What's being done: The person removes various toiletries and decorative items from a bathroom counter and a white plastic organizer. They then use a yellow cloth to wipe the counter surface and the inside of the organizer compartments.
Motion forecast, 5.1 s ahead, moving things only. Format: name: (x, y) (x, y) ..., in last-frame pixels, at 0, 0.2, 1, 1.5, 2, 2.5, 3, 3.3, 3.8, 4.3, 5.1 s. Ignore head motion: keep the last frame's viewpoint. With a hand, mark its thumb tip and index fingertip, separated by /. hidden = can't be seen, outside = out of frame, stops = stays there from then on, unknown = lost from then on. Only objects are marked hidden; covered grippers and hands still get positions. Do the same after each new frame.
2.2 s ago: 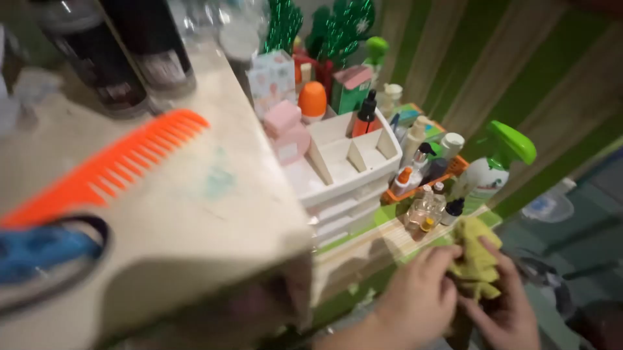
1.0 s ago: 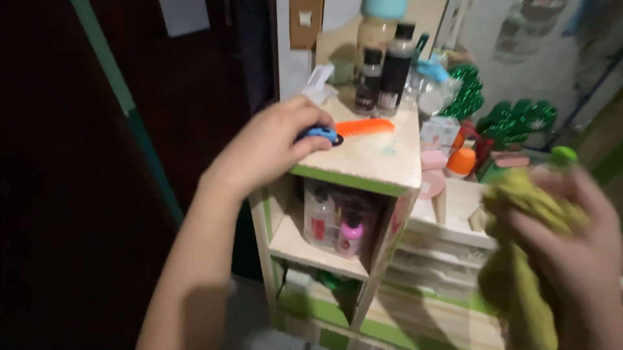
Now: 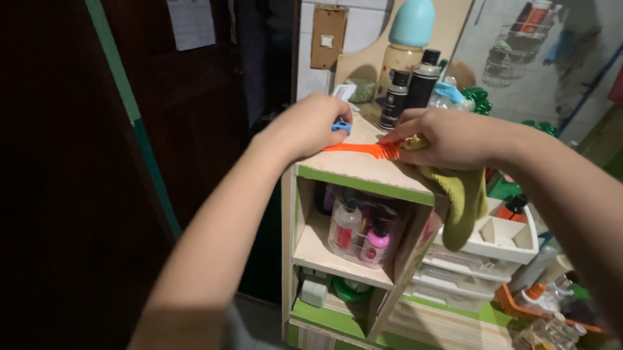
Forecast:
yellow cloth: (459, 194) (476, 212) outside outside outside outside (521, 333) outside outside outside (415, 342)
orange comb: (365, 150) (372, 157) (611, 317) outside (426, 304) (435, 291) (435, 291) (435, 291) (435, 291) (435, 291) hidden
blue clothespin: (341, 126) (348, 130) (324, 134) (324, 134) (324, 134) (324, 134) (342, 131) (350, 125) hidden hidden (349, 217)
black hair tie: hidden hidden (324, 141) (324, 141) (324, 141) (324, 141) (344, 139) hidden hidden hidden hidden
clear plastic drawer with grooming items: (448, 295) (448, 295) (448, 295) (434, 313) (447, 315) stops
left hand: (344, 137)/(347, 123) (350, 142)/(354, 128) (453, 341)/(443, 320) (430, 338)/(418, 325) outside (364, 316)/(367, 299) (346, 142)/(352, 112) (348, 139)/(346, 126) (444, 198)/(444, 186) (419, 307)/(422, 298) (338, 226)/(331, 197)
right hand: (399, 163)/(382, 142) (409, 176)/(409, 152) (589, 337)/(595, 331) outside (456, 318)/(459, 313) (439, 319)/(434, 308) (507, 302)/(502, 290) (573, 337)/(566, 328) outside outside (413, 297)/(404, 303)

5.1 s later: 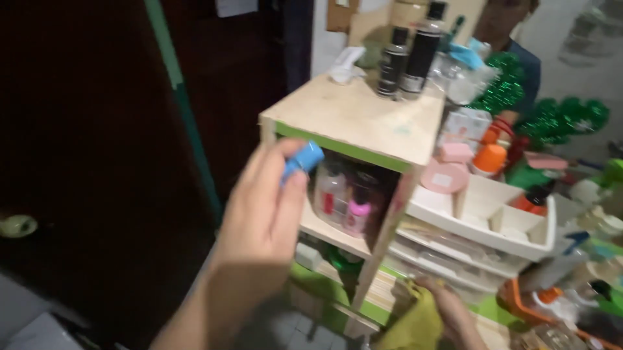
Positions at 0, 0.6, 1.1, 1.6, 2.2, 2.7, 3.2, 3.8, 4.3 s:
yellow cloth: (414, 323) (378, 189) (272, 126) (306, 145) (426, 172) (542, 196) (476, 119) outside outside
blue clothespin: (303, 161) (184, 71) (120, 35) outside (334, 55) (352, 101) stops
small black bottle: (392, 63) (392, 63) (392, 63) (392, 63) (392, 63) (392, 63) (422, 80) (469, 13) (499, 30)
tall black bottle: (422, 51) (422, 51) (422, 51) (422, 51) (422, 51) (422, 51) (449, 37) (589, 39) outside
left hand: (297, 172)/(300, 146) (204, 86)/(192, 57) (138, 52)/(126, 21) (226, 3)/outside (342, 72)/(345, 51) (400, 51)/(391, 34) (436, 67)/(425, 49) outside/(459, 9) (497, 11)/(510, 13)
right hand: (420, 280)/(410, 284) (380, 126)/(409, 106) (272, 69)/(260, 39) (323, 72)/(323, 34) (467, 152)/(439, 123) (606, 87)/(563, 129) (445, 55)/(458, 58) outside/(592, 69) outside

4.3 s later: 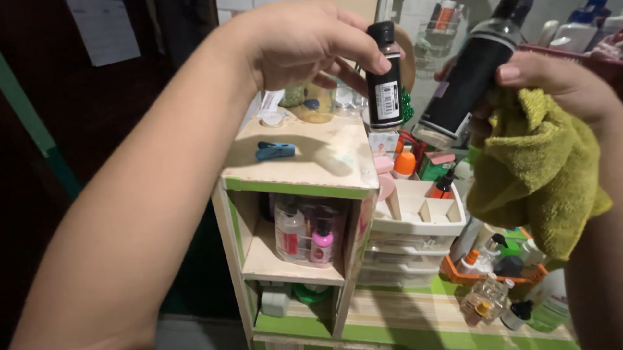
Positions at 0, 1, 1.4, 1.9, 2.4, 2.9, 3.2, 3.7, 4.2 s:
yellow cloth: (537, 170) outside (428, 317) outside outside (529, 344) (488, 299) (487, 281) (509, 274)
small black bottle: (385, 78) (409, 286) (399, 308) (452, 283) (457, 294) (471, 301) hidden hidden hidden
tall black bottle: (472, 78) (426, 287) (412, 295) (466, 275) (469, 285) (471, 286) (463, 284) (453, 281) hidden
left hand: (383, 69)/(390, 67) (446, 309)/(424, 280) (412, 313)/(421, 311) (472, 290)/(453, 273) (468, 300)/(448, 280) (488, 306)/(449, 277) (474, 315)/(447, 280) (444, 299)/(438, 278) (464, 309)/(451, 276)
right hand: (506, 74)/(478, 95) (436, 295)/(432, 282) (435, 330)/(442, 295) outside/(544, 346) outside (540, 346)/(547, 328) (484, 273)/(483, 256) (498, 255)/(498, 254) (527, 278)/(541, 260)

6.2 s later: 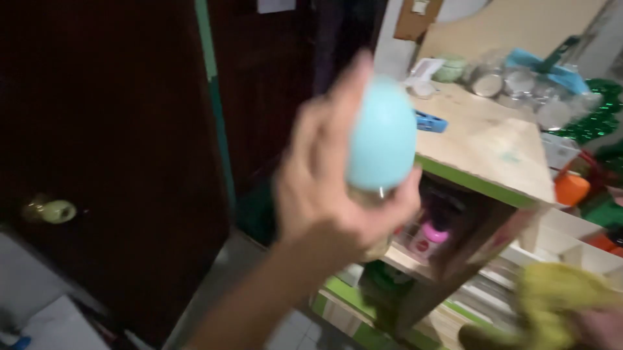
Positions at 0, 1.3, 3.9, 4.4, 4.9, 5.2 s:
yellow cloth: (555, 306) outside hidden outside (597, 148) (589, 142)
blue clothespin: (429, 122) (429, 122) hidden (520, 27) hidden hidden
baby bottle with blue cap: (378, 165) (381, 295) hidden hidden hidden hidden
white paper packet: (424, 71) (424, 71) (424, 71) (424, 71) (424, 71) (413, 94)
left hand: (416, 162)/(380, 96) (399, 310)/(365, 274) (424, 105)/(414, 86) (520, 54)/(513, 32) (455, 71)/(433, 49) (428, 97)/(409, 86)
right hand: (539, 299)/(555, 284) (587, 348)/(603, 323) unknown

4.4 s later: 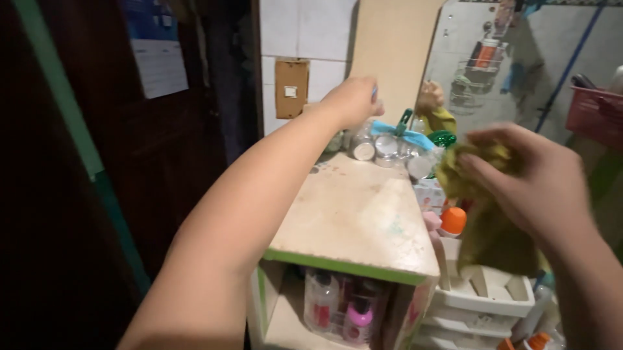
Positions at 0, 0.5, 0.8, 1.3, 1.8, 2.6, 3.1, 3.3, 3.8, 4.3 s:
yellow cloth: (492, 214) (451, 177) (445, 174) (461, 186) (494, 212) (419, 204) (398, 195) (417, 205) outside outside
blue clothespin: (375, 94) hidden hidden hidden (330, 113) (312, 145) (304, 121) (301, 130) (389, 179) hidden
clear plastic drawer with hair accessories: (477, 321) hidden hidden hidden hidden hidden hidden hidden (462, 318) (425, 315)
white paper packet: (314, 145) (314, 145) (312, 156) (307, 116) (338, 127) stops
star-shaped hair clip: hidden (325, 164) (325, 164) (325, 164) (325, 164) (324, 165) (320, 131) (321, 141) (371, 190) hidden
left hand: (381, 114)/(372, 98) (341, 132)/(319, 118) (327, 156)/(309, 150) (322, 116)/(308, 120) (333, 131)/(334, 123) (320, 166)/(317, 157) (315, 133)/(313, 131) (313, 145)/(310, 137) (400, 197)/(411, 173) outside/(547, 347)
right hand: (467, 164)/(474, 143) (421, 128)/(424, 116) (418, 125)/(425, 112) (436, 135)/(435, 119) (465, 152)/(464, 139) (384, 180)/(359, 168) (361, 168)/(357, 160) (381, 180)/(376, 170) outside/(439, 326) outside

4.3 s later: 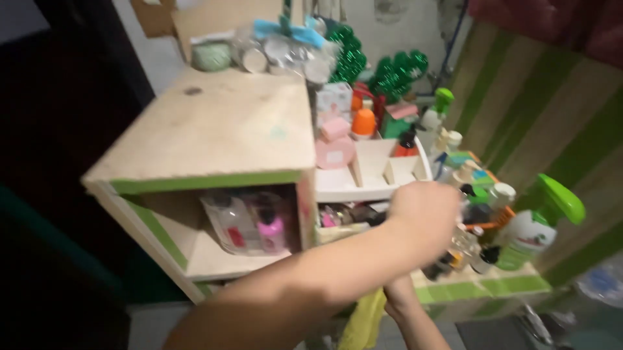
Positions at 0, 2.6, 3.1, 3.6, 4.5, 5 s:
yellow cloth: (365, 321) hidden hidden (434, 161) (230, 98) (265, 107)
blue clothespin: hidden (195, 78) (212, 84) (204, 72) (195, 70) (189, 66)
left hand: (437, 220)/(438, 217) (215, 101)/(212, 91) (211, 93)/(215, 85) (216, 85)/(218, 79) (214, 82)/(211, 72) (207, 83)/(206, 75)

